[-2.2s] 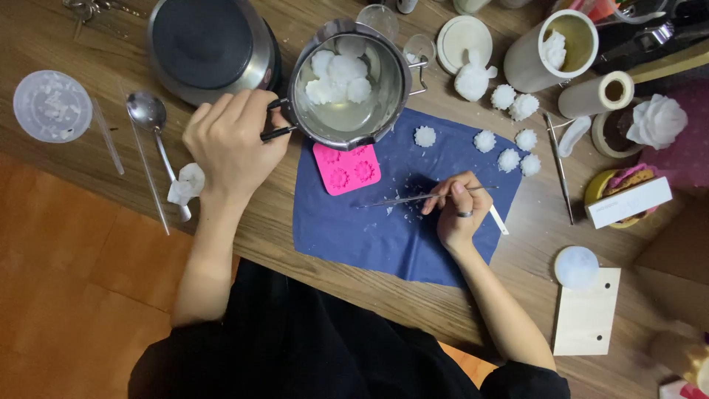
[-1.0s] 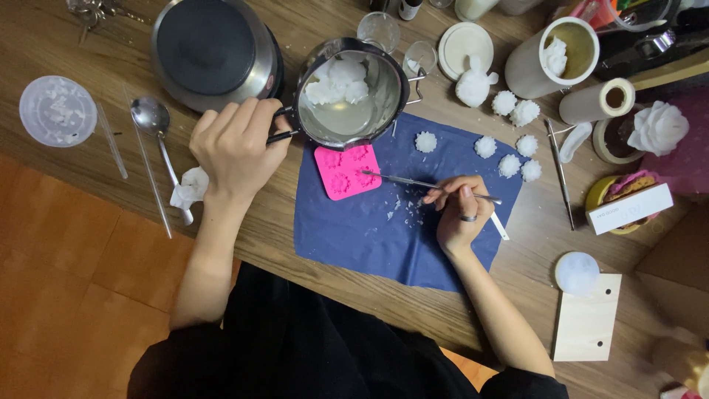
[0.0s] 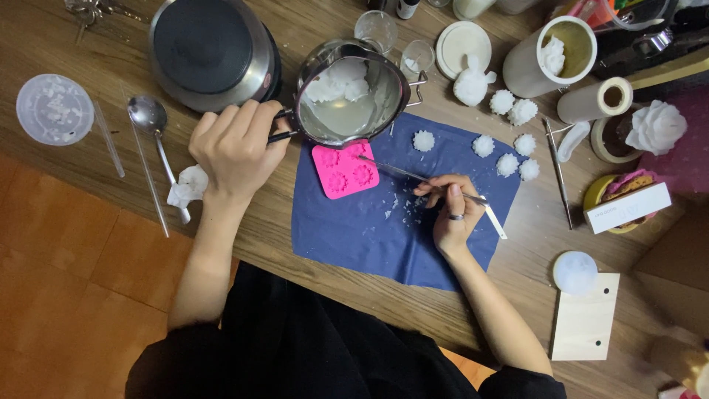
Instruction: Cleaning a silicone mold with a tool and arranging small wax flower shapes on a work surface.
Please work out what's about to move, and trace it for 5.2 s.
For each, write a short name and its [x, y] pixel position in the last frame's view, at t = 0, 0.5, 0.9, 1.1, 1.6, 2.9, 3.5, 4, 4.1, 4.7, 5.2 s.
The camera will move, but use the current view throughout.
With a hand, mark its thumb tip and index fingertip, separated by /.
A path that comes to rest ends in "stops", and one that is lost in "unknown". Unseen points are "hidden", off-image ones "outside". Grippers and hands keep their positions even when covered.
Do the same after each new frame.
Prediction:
right hand: [455, 184]/[433, 182] [457, 185]/[434, 183] [457, 184]/[434, 182] [456, 184]/[434, 182] [456, 184]/[433, 183] [457, 185]/[434, 184] [457, 185]/[434, 184] [457, 187]/[433, 186] [457, 187]/[433, 187] [457, 190]/[433, 190] [454, 204]/[432, 202]

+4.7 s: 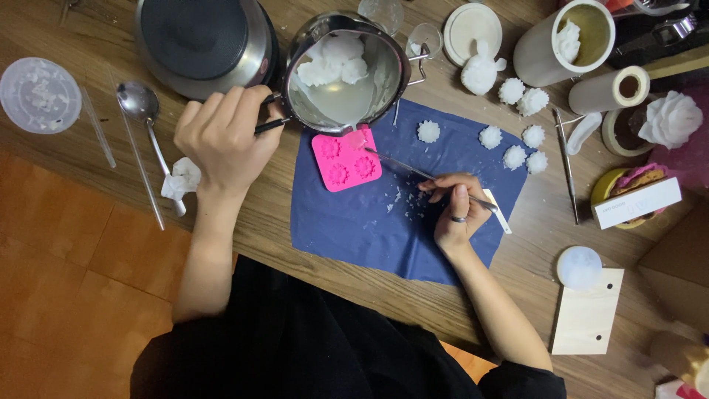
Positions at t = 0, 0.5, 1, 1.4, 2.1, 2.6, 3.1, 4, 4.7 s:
thin double-ended metal spatula: [430, 177] [428, 186] [425, 187] [440, 181] [421, 186] [416, 186] [421, 183] [415, 167] [411, 169]
right hand: [463, 185]/[437, 185] [459, 200]/[436, 197] [451, 200]/[430, 198] [452, 191]/[448, 183] [425, 200]/[415, 191] [419, 197]/[408, 189] [425, 197]/[415, 184] [408, 173]/[406, 167] [404, 176]/[402, 170]

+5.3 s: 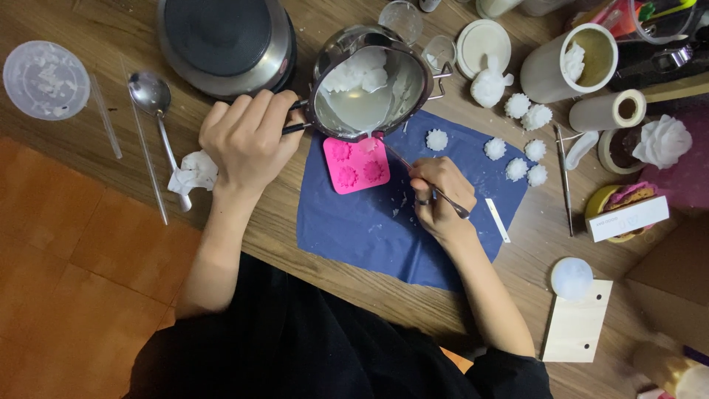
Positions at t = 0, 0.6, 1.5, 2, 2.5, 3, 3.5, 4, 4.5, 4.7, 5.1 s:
steel wax melting pot with black handle: [370, 83] [372, 86] [372, 88] [372, 88] [371, 88] [374, 89] [374, 91] [365, 83] [364, 82] [363, 81] [356, 78]
thin double-ended metal spatula: [421, 175] [423, 176] [408, 191] [410, 190] [432, 188] [431, 184] [431, 185] [428, 179] [423, 177] stops
right hand: [413, 182]/[409, 176] [420, 184]/[414, 177] [401, 200]/[396, 194] [405, 200]/[399, 193] [430, 195]/[423, 191] [427, 191]/[419, 185] [427, 192]/[419, 186] [423, 185]/[416, 178] [418, 185]/[413, 178] [418, 187]/[412, 178] [413, 188]/[406, 178]

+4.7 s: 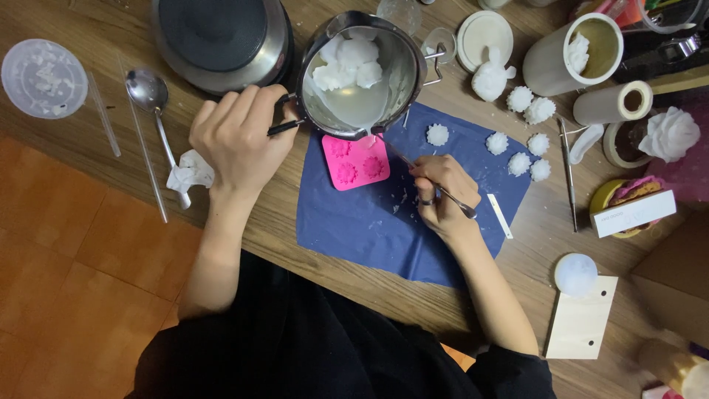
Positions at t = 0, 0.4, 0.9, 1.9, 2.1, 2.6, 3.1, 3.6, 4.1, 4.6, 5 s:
steel wax melting pot with black handle: [361, 75] [355, 72] [339, 75] [329, 86] [331, 90] stops
thin double-ended metal spatula: [423, 174] [419, 173] [407, 179] [434, 181] [421, 193] [395, 193] [390, 194] [392, 194] [392, 195] stops
left hand: [276, 103]/[281, 100] [272, 101]/[276, 101] [258, 110]/[264, 106] [254, 121]/[254, 118] [249, 121]/[255, 120] [244, 127]/[249, 126] [246, 125]/[252, 125] stops
right hand: [417, 183]/[412, 173] [413, 184]/[406, 174] [402, 192]/[398, 182] [432, 185]/[422, 183] [415, 199]/[408, 194] [394, 202]/[385, 194] [385, 204]/[380, 198] [388, 205]/[381, 197] [387, 206]/[381, 198] [387, 206]/[382, 199] [389, 210]/[384, 202]

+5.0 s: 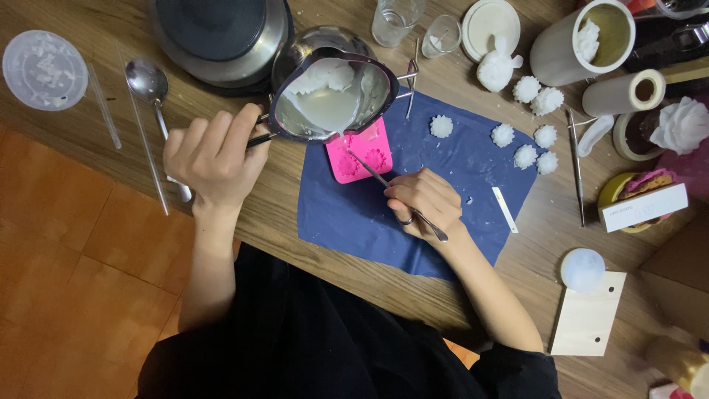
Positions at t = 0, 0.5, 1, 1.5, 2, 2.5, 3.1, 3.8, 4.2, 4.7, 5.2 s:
thin double-ended metal spatula: [395, 193] [402, 189] [400, 190] [397, 190] [398, 190] [396, 191] [388, 193] [393, 192] [382, 189] [380, 187] [398, 182]
right hand: [390, 203]/[386, 195] [398, 199]/[392, 191] [397, 201]/[390, 193] [394, 202]/[388, 192] [393, 203]/[387, 193] [393, 203]/[387, 194] [385, 204]/[380, 196] [389, 204]/[382, 194] [380, 200]/[374, 193] [375, 199]/[371, 192] [396, 193]/[387, 185]

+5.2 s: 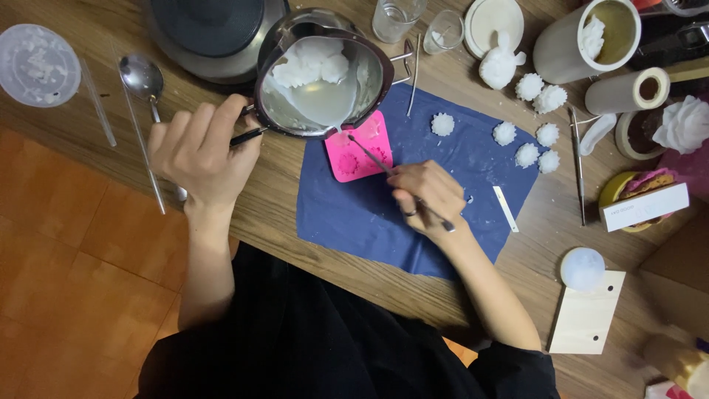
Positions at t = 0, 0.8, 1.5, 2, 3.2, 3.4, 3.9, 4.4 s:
steel wax melting pot with black handle: [323, 73] [320, 74] [318, 75] [317, 73] [311, 71] stops
thin double-ended metal spatula: [399, 181] [410, 179] [406, 184] [397, 177] [387, 177] [383, 179] [380, 179] [405, 172]
right hand: [397, 193]/[388, 184] [407, 188]/[399, 180] [404, 193]/[394, 184] [394, 190]/[387, 181] [383, 189]/[375, 177] [383, 194]/[375, 184] [380, 195]/[373, 185] [407, 183]/[393, 174]

